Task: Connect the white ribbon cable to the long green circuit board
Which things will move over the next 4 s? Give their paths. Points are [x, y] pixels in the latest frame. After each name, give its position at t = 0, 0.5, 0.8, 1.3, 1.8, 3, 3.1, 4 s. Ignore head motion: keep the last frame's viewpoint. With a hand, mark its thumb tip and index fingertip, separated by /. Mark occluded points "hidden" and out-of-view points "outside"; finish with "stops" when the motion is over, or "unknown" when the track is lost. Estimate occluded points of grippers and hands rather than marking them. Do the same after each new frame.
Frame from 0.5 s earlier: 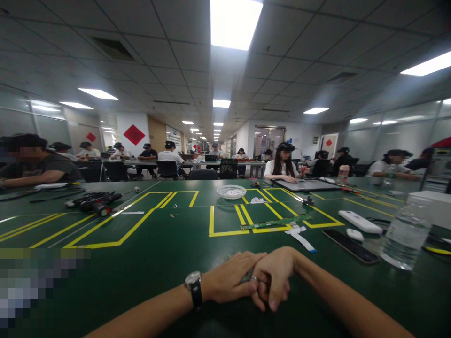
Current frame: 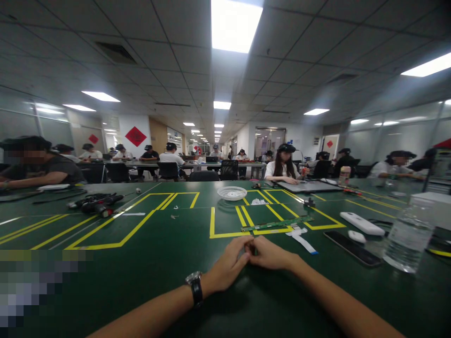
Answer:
long green circuit board: [275, 224] [275, 224] [277, 224] [272, 227] [256, 231] [255, 238] stops
left hand: [248, 256]/[253, 239] [255, 276]/[262, 271] [255, 275]/[262, 271] [255, 275]/[262, 274] [254, 275]/[262, 277] [254, 276]/[261, 277] [254, 276]/[261, 277] [253, 274]/[259, 272]
right hand: [249, 260]/[251, 259] [254, 247]/[255, 250] [256, 241]/[254, 231] [256, 239]/[255, 231] [253, 240]/[252, 240] [255, 243]/[253, 237] [255, 243]/[254, 237] [261, 241]/[261, 239]

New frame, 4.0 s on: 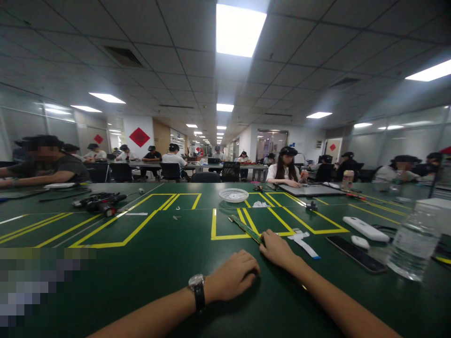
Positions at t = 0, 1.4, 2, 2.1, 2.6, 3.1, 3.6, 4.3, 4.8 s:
long green circuit board: [258, 240] [238, 244] [238, 255] [238, 255] [239, 252] [237, 253] stops
white ribbon cable: [304, 243] [304, 243] [304, 243] [304, 243] [304, 243] [304, 243] [304, 243] [287, 241] [290, 241]
left hand: [255, 277]/[261, 276] [231, 231]/[232, 237] [233, 233]/[239, 242] [232, 232]/[238, 240] [233, 232]/[231, 241] [233, 232]/[234, 242] [232, 232]/[238, 241] [233, 233]/[239, 243] [235, 234]/[239, 245]
right hand: [263, 244]/[263, 242] [244, 255]/[241, 237] [237, 252]/[240, 248] [238, 251]/[241, 245] [238, 250]/[241, 244] [237, 254]/[239, 248] [258, 238]/[258, 237] [288, 233]/[289, 234] [288, 231]/[294, 233]

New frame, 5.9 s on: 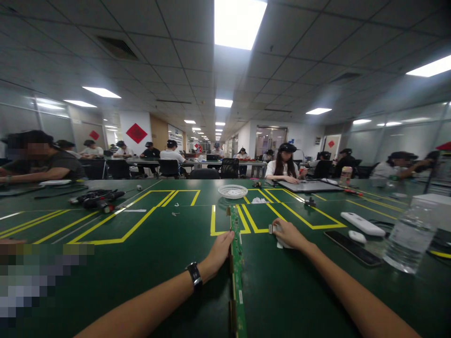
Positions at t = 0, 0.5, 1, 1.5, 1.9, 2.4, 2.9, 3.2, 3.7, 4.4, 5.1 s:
long green circuit board: [237, 253] [237, 256] [236, 258] [235, 260] [235, 259] [236, 260] [235, 259] [238, 256] [255, 238] [266, 229] [273, 228]
white ribbon cable: [281, 244] [265, 259] [266, 259] [266, 262] [266, 261] [270, 264] [266, 262] [261, 261] [283, 247] [291, 241] [287, 238]
left hand: [238, 231]/[240, 243] [237, 232]/[239, 243] [238, 233]/[243, 242] [240, 235]/[244, 242] [239, 235]/[244, 242] [240, 236]/[243, 245] [239, 236]/[242, 243] [235, 236]/[240, 242] [230, 243]/[234, 237] [235, 247]/[241, 244] [246, 269]/[250, 268]
right hand: [275, 231]/[273, 227] [247, 237]/[250, 242] [247, 240]/[247, 245] [245, 241]/[247, 247] [245, 240]/[247, 247] [246, 244]/[250, 251] [244, 242]/[246, 249] [245, 239]/[250, 246] [275, 227]/[277, 225] [287, 226]/[285, 224] [288, 225]/[285, 224]

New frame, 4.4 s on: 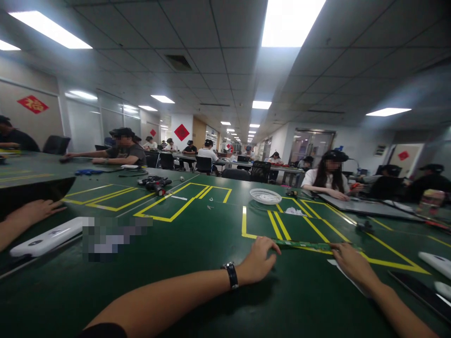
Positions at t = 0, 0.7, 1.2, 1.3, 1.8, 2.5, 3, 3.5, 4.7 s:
long green circuit board: [307, 246] [314, 247] [311, 246] [309, 245] [311, 246] [302, 261] [311, 270] [305, 263] [281, 260]
white ribbon cable: [341, 269] [335, 264] [332, 263] [332, 262] [357, 279] stops
left hand: [273, 256]/[280, 255] [286, 283]/[289, 283] [285, 283]/[288, 283] [285, 283]/[288, 283] [287, 284]/[291, 284] [288, 271]/[298, 276] [279, 259]/[286, 257] [278, 255]/[282, 249] [271, 235]/[274, 242]
right hand: [334, 249]/[330, 246] [336, 249]/[330, 246] [336, 251]/[329, 245] [335, 251]/[328, 243] [337, 255]/[322, 243] [312, 249]/[307, 248] [294, 250]/[298, 239] [297, 256]/[291, 245] [273, 257]/[268, 240]

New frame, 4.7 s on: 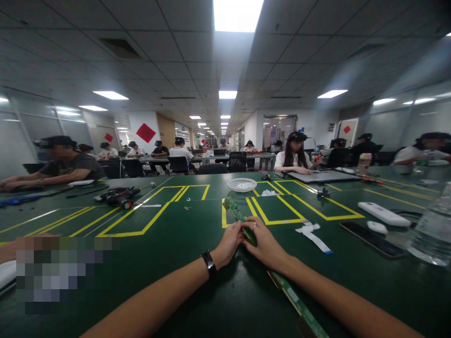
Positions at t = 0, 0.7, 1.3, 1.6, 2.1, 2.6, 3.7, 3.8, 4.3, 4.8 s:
long green circuit board: [254, 240] [251, 247] [250, 251] [251, 252] stops
white ribbon cable: [314, 237] [317, 241] [316, 241] [299, 242] [282, 251] [284, 251] [288, 252] [288, 252] [291, 254] [299, 257]
left hand: [243, 221]/[248, 226] [241, 220]/[244, 227] [243, 222]/[248, 230] [248, 224]/[255, 233] [252, 226]/[259, 234] [253, 226]/[260, 232] [252, 226]/[260, 234] [252, 226]/[260, 233] [255, 229]/[260, 236] [254, 228]/[261, 237]
right hand: [247, 240]/[240, 226] [297, 222]/[303, 221] [301, 224]/[306, 222] [277, 228]/[276, 224] [259, 231]/[260, 236] [259, 231]/[259, 236] [259, 233]/[259, 237] [259, 233]/[259, 238] stops

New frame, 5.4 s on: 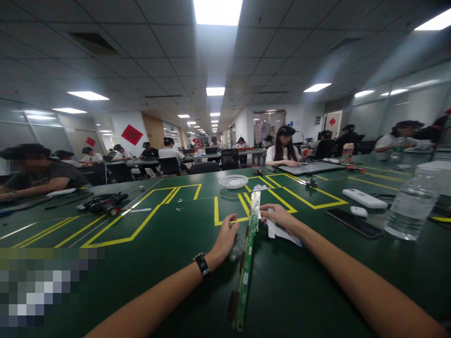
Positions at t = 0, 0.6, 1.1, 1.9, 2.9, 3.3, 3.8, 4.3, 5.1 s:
long green circuit board: [251, 237] [269, 215] [267, 214] [266, 214] [262, 212] [264, 212] [267, 223] [271, 237] [280, 227]
white ribbon cable: [280, 232] [288, 225] [298, 219] stops
left hand: [238, 222]/[239, 217] [257, 260]/[263, 259] [261, 262]/[263, 260] [260, 263]/[264, 261] [258, 264]/[263, 259] [258, 264]/[262, 259] [259, 264]/[264, 261] [260, 257]/[265, 252] [257, 255]/[261, 250]
right hand: [259, 213]/[259, 211] [285, 211]/[286, 211] [282, 213]/[280, 211] [282, 212]/[279, 211] [289, 210]/[283, 203] [269, 215]/[267, 208] [266, 215]/[265, 216] [266, 213]/[266, 211] [271, 222]/[268, 213]

